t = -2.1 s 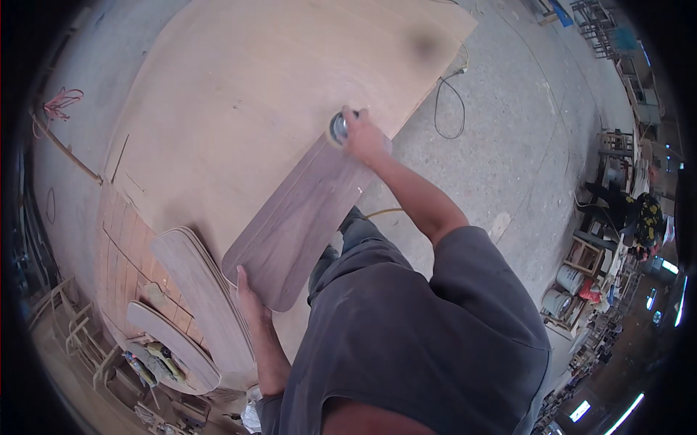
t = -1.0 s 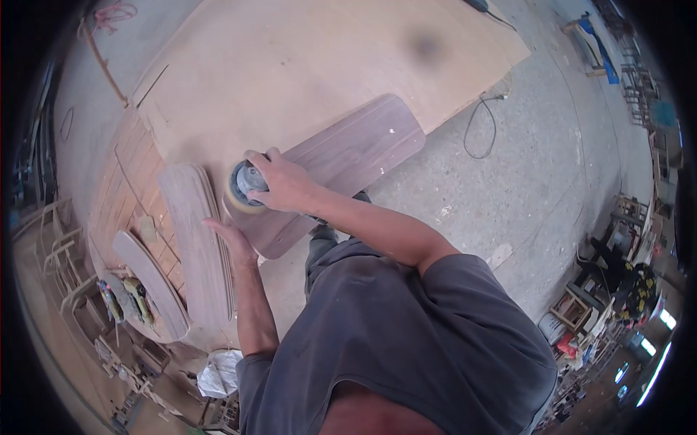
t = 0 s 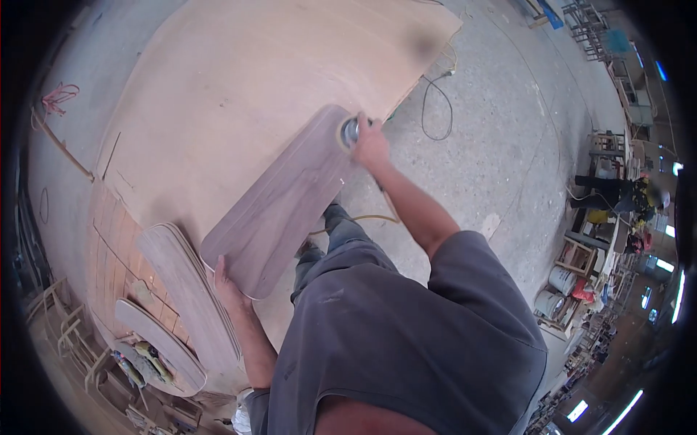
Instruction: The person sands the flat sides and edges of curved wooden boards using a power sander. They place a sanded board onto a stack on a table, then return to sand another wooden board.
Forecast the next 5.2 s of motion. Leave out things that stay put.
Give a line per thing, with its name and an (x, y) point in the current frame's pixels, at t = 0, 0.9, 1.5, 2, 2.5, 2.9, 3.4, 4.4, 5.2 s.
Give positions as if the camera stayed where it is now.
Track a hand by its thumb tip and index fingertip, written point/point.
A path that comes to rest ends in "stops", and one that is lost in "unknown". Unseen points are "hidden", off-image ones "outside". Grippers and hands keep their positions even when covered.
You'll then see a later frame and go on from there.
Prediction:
orbital air sander with yellow pad: (351, 134) (345, 147) (345, 119) (345, 119) (346, 118) (345, 112) (274, 149) (231, 246) (215, 229)
left hand: (221, 256)/(213, 246) (217, 248)/(207, 237) (219, 246)/(210, 236) (220, 247)/(210, 235) (222, 249)/(212, 237) (222, 246)/(211, 234) (220, 245)/(211, 234) (187, 263)/(216, 228) (188, 259)/(216, 228)
right hand: (350, 143)/(362, 115) (348, 159)/(352, 134) (354, 127)/(355, 102) (346, 126)/(356, 100) (351, 124)/(354, 99) (345, 112)/(352, 90) (274, 158)/(271, 130) (239, 258)/(224, 224) (219, 242)/(211, 203)

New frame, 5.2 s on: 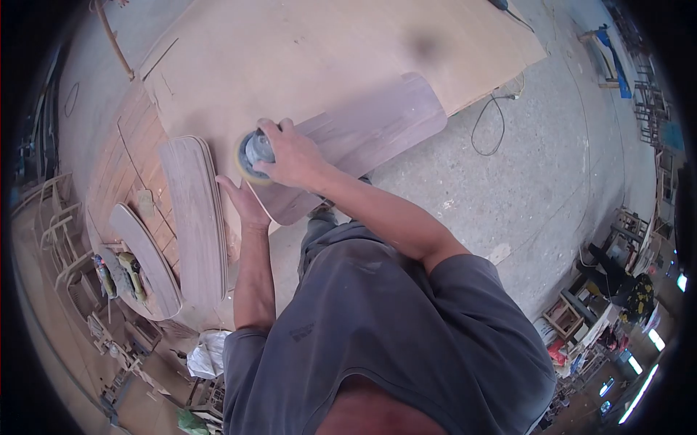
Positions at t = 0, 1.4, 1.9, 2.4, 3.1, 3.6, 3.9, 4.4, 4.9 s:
curved wooden board: (345, 141) (339, 140) (348, 131) (361, 128) (355, 126) (352, 127) (350, 130) (354, 125) (354, 121)
orbital air sander with yellow pad: (259, 153) (431, 120) (335, 171) (454, 105) (433, 86) (277, 131) (400, 87) (323, 166) (491, 107)
left hand: (215, 177)/(254, 155) (257, 154)/(258, 147) (258, 150)/(260, 142) (259, 142)/(257, 134) (261, 143)/(259, 136) (211, 159)/(258, 139) (223, 154)/(264, 144) (265, 145)/(263, 141) (266, 139)/(246, 120)
right hand: (258, 168)/(265, 125) (419, 127)/(437, 105) (336, 186)/(346, 151) (445, 110)/(465, 95) (426, 87)/(446, 71) (277, 149)/(281, 107) (390, 90)/(404, 66) (327, 187)/(326, 153) (480, 110)/(499, 97)

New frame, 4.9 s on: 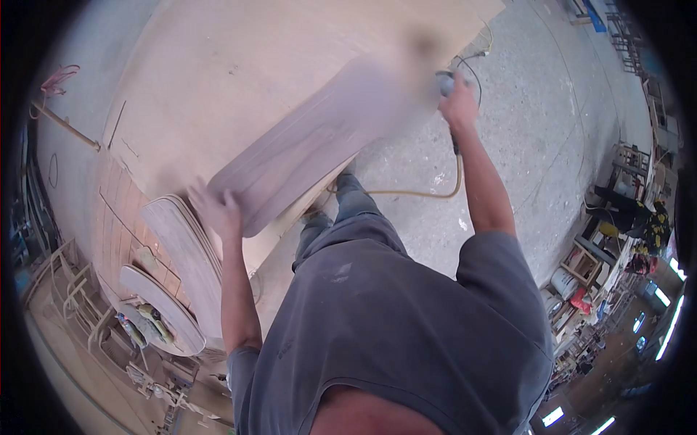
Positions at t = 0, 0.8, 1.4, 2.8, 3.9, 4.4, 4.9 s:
curved wooden board: (302, 144) (313, 133) (298, 123) (336, 124) (347, 143) (366, 133) (365, 130)
orbital air sander with yellow pad: (446, 86) (457, 207) (443, 219) (454, 168) (441, 174) (420, 159) (423, 152)
left hand: (224, 189)/(199, 179) (332, 155)/(335, 128) (242, 152)/(223, 148) (359, 109)/(358, 99) (364, 133)/(372, 126) (357, 136)/(372, 125) (351, 139)/(373, 126)
right hand: (435, 92)/(453, 71) (452, 205)/(474, 201) (432, 221)/(465, 215) (451, 171)/(467, 161) (434, 182)/(452, 161) (422, 162)/(426, 146) (429, 154)/(421, 139)

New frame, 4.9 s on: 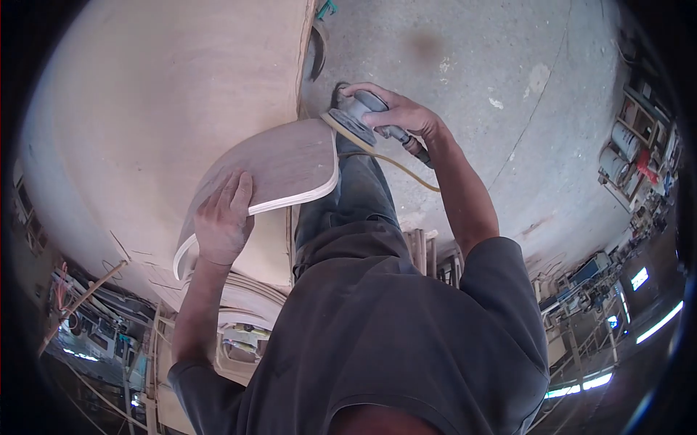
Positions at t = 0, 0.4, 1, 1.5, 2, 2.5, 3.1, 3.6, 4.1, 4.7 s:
curved wooden board: (246, 177) (242, 187) (262, 181) (285, 171) (276, 200) (206, 218) (206, 206) (208, 209) (207, 213) (200, 212)
orbital air sander with yellow pad: (356, 121) (363, 158) (369, 156) (368, 125) (398, 137) (346, 193) (342, 141) (341, 183) (345, 185) (341, 145)
left hand: (242, 200)/(248, 172) (245, 198)/(246, 175) (255, 206)/(258, 184) (282, 187)/(309, 151) (318, 183)/(346, 171) (221, 196)/(212, 191) (218, 195)/(211, 192) stops
right hand: (363, 124)/(347, 96) (374, 177)/(356, 121) (377, 171)/(365, 119) (367, 131)/(360, 103) (400, 147)/(405, 108) (347, 209)/(357, 149) (339, 147)/(356, 111) (329, 194)/(370, 162) (342, 197)/(367, 152) (338, 153)/(360, 119)

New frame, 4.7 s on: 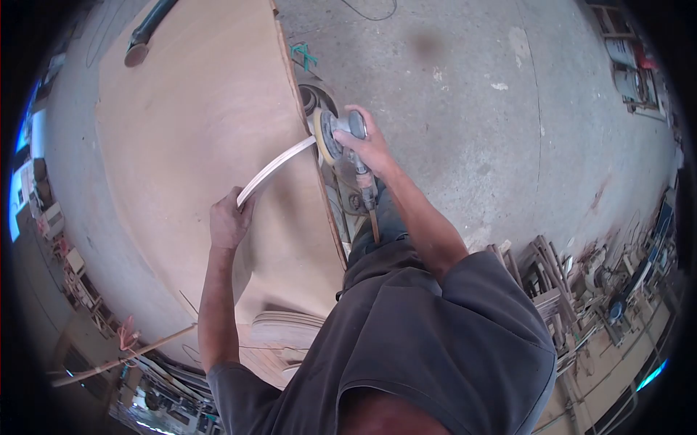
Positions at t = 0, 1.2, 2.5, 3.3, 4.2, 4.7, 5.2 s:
curved wooden board: (241, 211) (227, 231) (235, 210) (253, 234) (285, 201) (296, 191) (280, 195)
orbital air sander with yellow pad: (339, 133) (269, 191) (309, 155) (262, 251) (338, 182) (344, 141) (328, 152)
left hand: (252, 195)/(245, 195) (252, 202)/(245, 201) (248, 197)/(239, 195) (256, 241)/(249, 228) (272, 250)/(260, 230) (279, 250)/(265, 232) (258, 241)/(249, 226)
right hand: (335, 137)/(346, 110) (293, 214)/(254, 186) (305, 170)/(327, 125) (286, 268)/(246, 252) (358, 195)/(318, 161) (360, 156)/(328, 117) (342, 164)/(312, 123)

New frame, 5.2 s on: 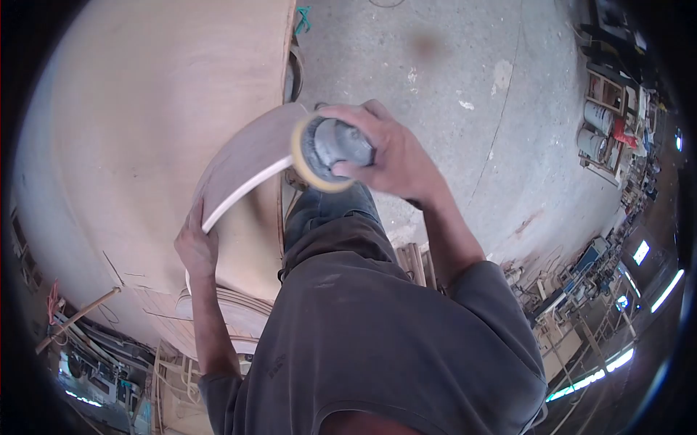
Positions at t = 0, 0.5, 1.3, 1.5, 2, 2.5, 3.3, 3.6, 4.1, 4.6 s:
curved wooden board: (240, 169) (185, 181) (188, 221) (212, 220) (222, 199) (217, 201) (194, 180) (178, 171) (187, 187) (208, 182)
orbital air sander with yellow pad: (331, 150) (173, 230) (173, 284) (210, 263) (235, 234) (270, 193) (218, 176) (146, 255) (184, 202) (262, 201)
left hand: (206, 217)/(199, 198) (175, 253)/(168, 249) (191, 271)/(177, 259) (213, 269)/(196, 257) (217, 269)/(201, 255) (211, 269)/(195, 253) (180, 256)/(173, 245) (171, 251)/(165, 242) (181, 258)/(173, 246) (201, 268)/(187, 251)
right hand: (340, 166)/(325, 113) (198, 245)/(159, 234) (190, 289)/(158, 277) (223, 272)/(192, 249) (246, 247)/(222, 215) (270, 203)/(262, 153) (225, 188)/(204, 143) (169, 259)/(137, 266) (197, 212)/(161, 180) (272, 215)/(246, 165)

